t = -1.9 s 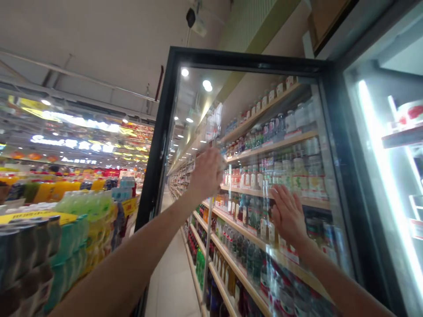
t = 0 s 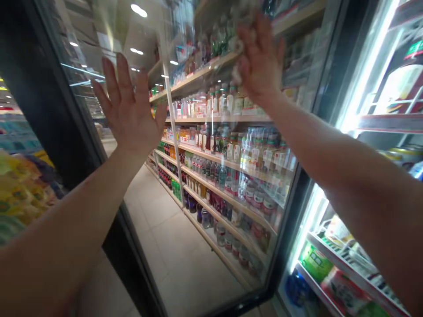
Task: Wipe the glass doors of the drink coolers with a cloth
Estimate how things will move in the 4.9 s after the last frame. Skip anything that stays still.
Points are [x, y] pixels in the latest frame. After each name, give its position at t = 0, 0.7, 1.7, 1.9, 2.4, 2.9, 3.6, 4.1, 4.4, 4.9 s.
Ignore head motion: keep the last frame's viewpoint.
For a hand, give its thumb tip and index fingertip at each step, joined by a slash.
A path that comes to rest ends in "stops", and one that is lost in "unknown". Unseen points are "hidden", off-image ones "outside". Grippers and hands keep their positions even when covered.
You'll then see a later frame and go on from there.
small whitish cloth: [245, 37] [225, 104] [289, 135] [233, 142] [249, 145] [283, 156] [257, 132] [292, 96] [248, 86] [259, 30]
left hand: [169, 109]/[144, 68] [199, 145]/[187, 113] stops
right hand: [242, 52]/[247, 29] [236, 123]/[235, 101] [263, 144]/[271, 128] [241, 158]/[238, 142] [246, 162]/[244, 148] [262, 168]/[266, 153] [259, 148]/[254, 133] [275, 107]/[276, 91] [260, 96]/[255, 78] [255, 55]/[250, 32]

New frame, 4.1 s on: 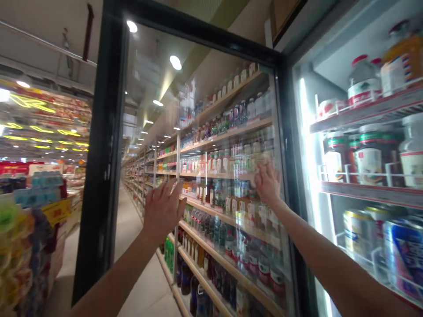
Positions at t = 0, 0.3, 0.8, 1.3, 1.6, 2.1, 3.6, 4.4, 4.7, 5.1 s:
small whitish cloth: [263, 169] [231, 164] [233, 138] [228, 121] [183, 134] [255, 141] [247, 174] [244, 164] [227, 174] [232, 181]
left hand: [184, 197]/[183, 179] [179, 183]/[173, 162] [176, 183]/[171, 162] [176, 183]/[171, 162] [175, 183]/[172, 164] [176, 184]/[172, 166] [176, 195]/[174, 175] stops
right hand: [253, 176]/[252, 165] [240, 170]/[235, 159] [232, 149]/[228, 138] [215, 135]/[213, 124] [194, 146]/[186, 135] [240, 151]/[239, 140] [240, 181]/[238, 168] [232, 174]/[231, 161] [229, 181]/[225, 169] [237, 191]/[231, 180]

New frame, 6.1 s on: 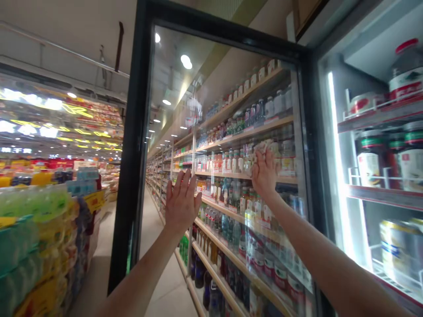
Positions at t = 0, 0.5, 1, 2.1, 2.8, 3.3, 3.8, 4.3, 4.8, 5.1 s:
small whitish cloth: [264, 152] [234, 192] [242, 208] [220, 234] [211, 224] [229, 264] [214, 183] [204, 163] [231, 190] [189, 153]
left hand: [199, 193]/[197, 174] [200, 194]/[200, 177] [208, 213]/[209, 193] [205, 228]/[216, 217] [198, 242]/[209, 230] [214, 260]/[229, 251] [213, 207]/[223, 196] [209, 183]/[212, 166] [217, 186]/[227, 173] [197, 165]/[200, 148]
right hand: [251, 171]/[251, 157] [238, 207]/[233, 193] [252, 220]/[247, 202] [247, 192]/[252, 174] stops

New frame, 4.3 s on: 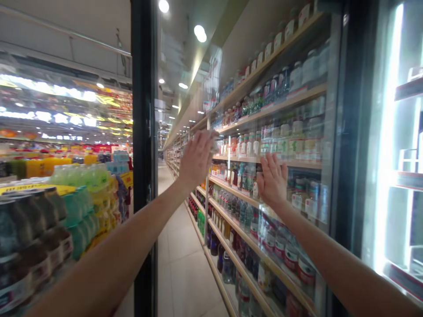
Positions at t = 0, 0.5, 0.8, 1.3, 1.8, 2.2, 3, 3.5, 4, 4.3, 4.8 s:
small whitish cloth: [211, 143] [239, 171] [195, 132] [233, 139] [233, 114] [238, 120] [248, 184] [243, 176] [231, 179] [310, 187] [262, 179]
left hand: [216, 163]/[219, 145] [224, 167]/[236, 154] [204, 145]/[206, 126] [219, 140]/[225, 125] [226, 122]/[232, 109] [231, 126]/[237, 113] [236, 184]/[250, 176] [240, 197]/[252, 185] [217, 220]/[210, 198] [216, 222]/[211, 206] [199, 241]/[199, 228]
right hand: [259, 175]/[262, 157] [259, 175]/[261, 157] [258, 174]/[260, 157] [258, 174]/[260, 157] [259, 174]/[261, 157] [259, 174]/[260, 157] [271, 177]/[281, 158] [272, 177]/[280, 156] [234, 198]/[231, 186] [293, 206]/[287, 197] [261, 201]/[258, 187]

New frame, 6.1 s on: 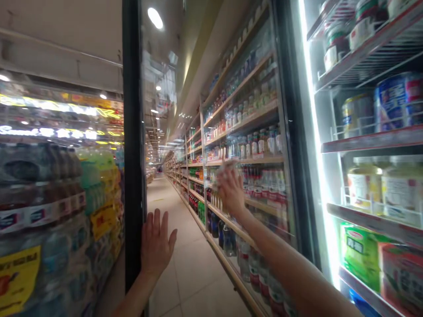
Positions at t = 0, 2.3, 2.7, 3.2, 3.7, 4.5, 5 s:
small whitish cloth: [225, 174] hidden [216, 220] [166, 236] [202, 192] [229, 209] [270, 199]
left hand: [173, 228]/[166, 213] [178, 225]/[175, 209] [174, 247]/[168, 228] [152, 268]/[148, 247] [171, 252]/[168, 232] [203, 232]/[194, 216] [208, 230]/[196, 217]
right hand: [228, 188]/[224, 176] [235, 286]/[231, 276] [224, 224]/[213, 215] [174, 241]/[156, 234] [199, 219]/[194, 206] [237, 216]/[231, 206] [259, 210]/[260, 197]

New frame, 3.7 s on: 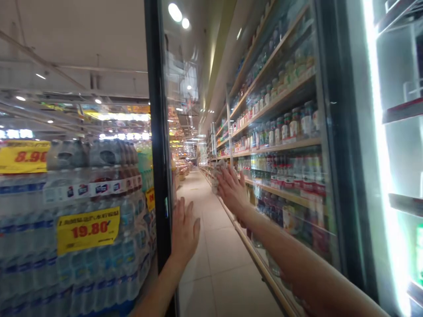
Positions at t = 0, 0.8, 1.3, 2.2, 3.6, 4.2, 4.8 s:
small whitish cloth: [221, 174] [248, 192] [297, 185] [241, 208] [294, 204] [265, 216] [326, 216]
left hand: [195, 220]/[192, 203] [222, 210]/[214, 194] [227, 209]/[216, 196] outside [284, 277]/[282, 255] [231, 229]/[224, 212] [230, 230]/[225, 213]
right hand: [218, 198]/[214, 186] [257, 200]/[250, 189] [283, 196]/[284, 182] [243, 218]/[238, 206] [284, 213]/[280, 199] [274, 224]/[267, 209] [311, 225]/[322, 210]

